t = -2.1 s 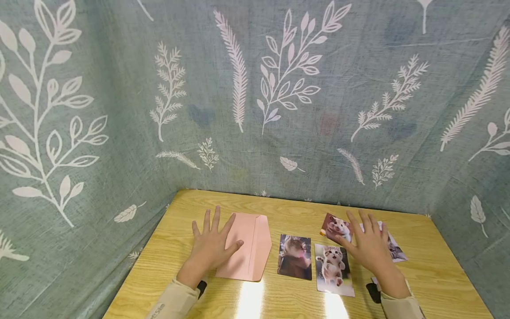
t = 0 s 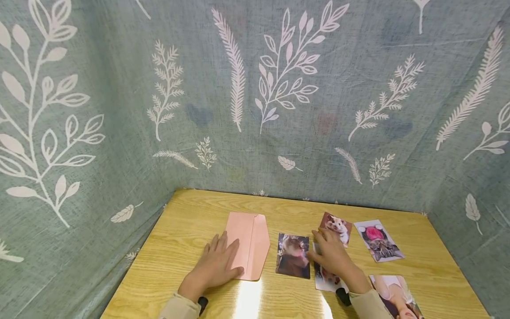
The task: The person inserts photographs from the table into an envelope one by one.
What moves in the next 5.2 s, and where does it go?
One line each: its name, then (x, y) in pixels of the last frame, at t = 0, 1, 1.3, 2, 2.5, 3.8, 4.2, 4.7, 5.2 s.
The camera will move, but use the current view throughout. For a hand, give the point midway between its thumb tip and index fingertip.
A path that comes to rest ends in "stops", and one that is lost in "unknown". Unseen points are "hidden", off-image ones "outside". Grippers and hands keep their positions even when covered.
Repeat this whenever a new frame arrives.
dark animal photograph: (293, 255) (294, 256) (294, 258) (290, 248) (282, 241) (263, 244) (263, 244) stops
right hand: (305, 242) (299, 245) (302, 243) (302, 233) (295, 227) (270, 228) (267, 228) (265, 227) (262, 227)

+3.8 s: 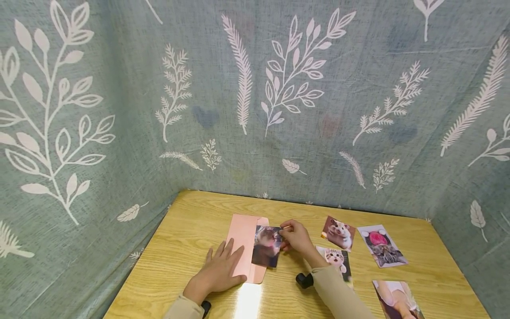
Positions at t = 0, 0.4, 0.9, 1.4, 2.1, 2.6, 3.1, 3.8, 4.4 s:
right hand: (274, 231) (271, 230) (268, 229) (266, 229) (262, 229) (260, 229) (260, 229) (263, 237) (262, 238)

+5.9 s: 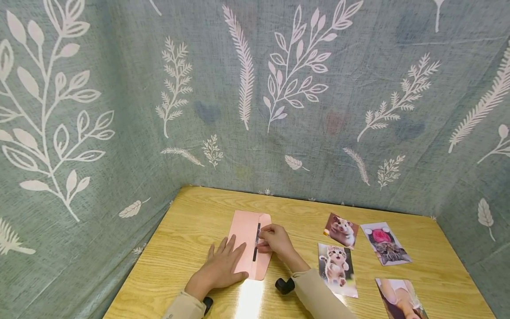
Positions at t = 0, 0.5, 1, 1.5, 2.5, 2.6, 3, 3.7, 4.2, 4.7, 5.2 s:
right hand: (254, 233) (254, 233) (254, 233) (255, 234) (308, 236) (315, 237) (339, 245) (342, 255) (345, 254) (346, 251) (341, 243)

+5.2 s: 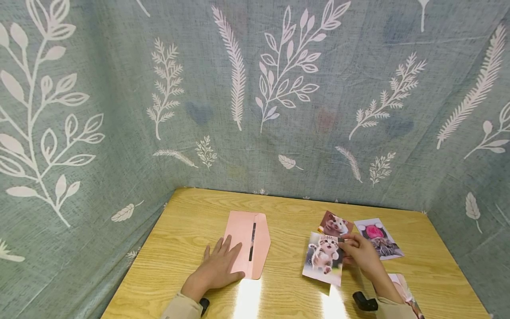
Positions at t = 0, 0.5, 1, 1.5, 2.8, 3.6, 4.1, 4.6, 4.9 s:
white kitten photograph: (324, 259) (309, 249) (293, 239) (277, 233) (262, 240) (257, 241) stops
right hand: (335, 240) (321, 232) (305, 222) (288, 217) (268, 223) (258, 225) stops

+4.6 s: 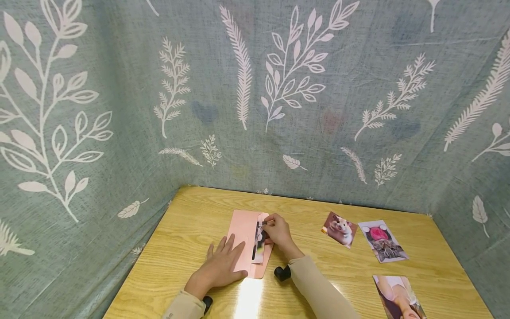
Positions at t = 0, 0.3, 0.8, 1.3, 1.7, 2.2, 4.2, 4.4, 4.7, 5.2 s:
right hand: (257, 225) (261, 226) (263, 235) (262, 239) (260, 238) (255, 238) (284, 236) (296, 237) (315, 242) (344, 249)

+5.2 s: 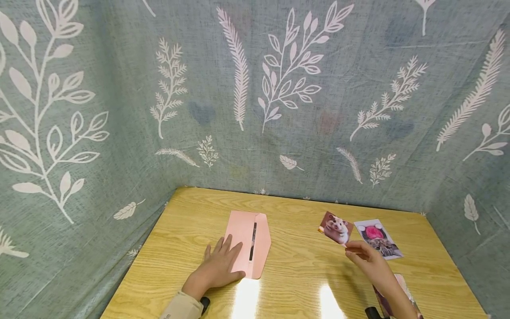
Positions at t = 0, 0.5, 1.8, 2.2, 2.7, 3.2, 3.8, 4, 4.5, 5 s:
portrait photograph of a woman: (401, 290) (401, 290) (401, 290) (395, 297) (395, 297) (373, 286) (348, 266) (339, 259) (321, 247) (305, 242)
right hand: (340, 248) (363, 255) (390, 281) (392, 283) (400, 282) (389, 273) (365, 255) (356, 248) (338, 235) (320, 228)

